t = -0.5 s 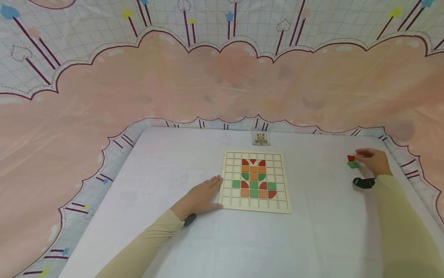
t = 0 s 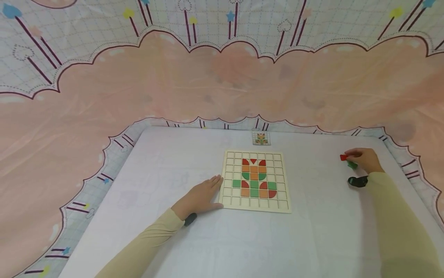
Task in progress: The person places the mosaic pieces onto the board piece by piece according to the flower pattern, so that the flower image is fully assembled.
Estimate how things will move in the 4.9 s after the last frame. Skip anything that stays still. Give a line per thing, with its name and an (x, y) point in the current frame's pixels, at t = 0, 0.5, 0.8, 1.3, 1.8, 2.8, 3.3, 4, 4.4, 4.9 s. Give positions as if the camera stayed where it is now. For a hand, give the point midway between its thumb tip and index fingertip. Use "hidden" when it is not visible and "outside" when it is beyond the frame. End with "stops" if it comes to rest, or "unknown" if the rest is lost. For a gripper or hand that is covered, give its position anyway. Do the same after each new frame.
red quarter-circle mosaic piece: (343, 158) (329, 158) (325, 161) (325, 161) (320, 162) (267, 177) (243, 190) (237, 191) stops
right hand: (340, 156) (325, 159) (322, 163) (322, 164) (316, 165) (263, 179) (240, 191) (233, 193) stops

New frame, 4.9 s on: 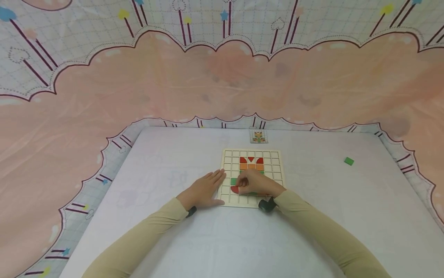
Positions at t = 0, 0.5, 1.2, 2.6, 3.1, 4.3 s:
green square mosaic piece: (349, 161) (349, 161) (349, 161) (348, 161) (349, 161) (259, 192)
right hand: (233, 190) (234, 190) (291, 164) (343, 161) (343, 163) (258, 193)

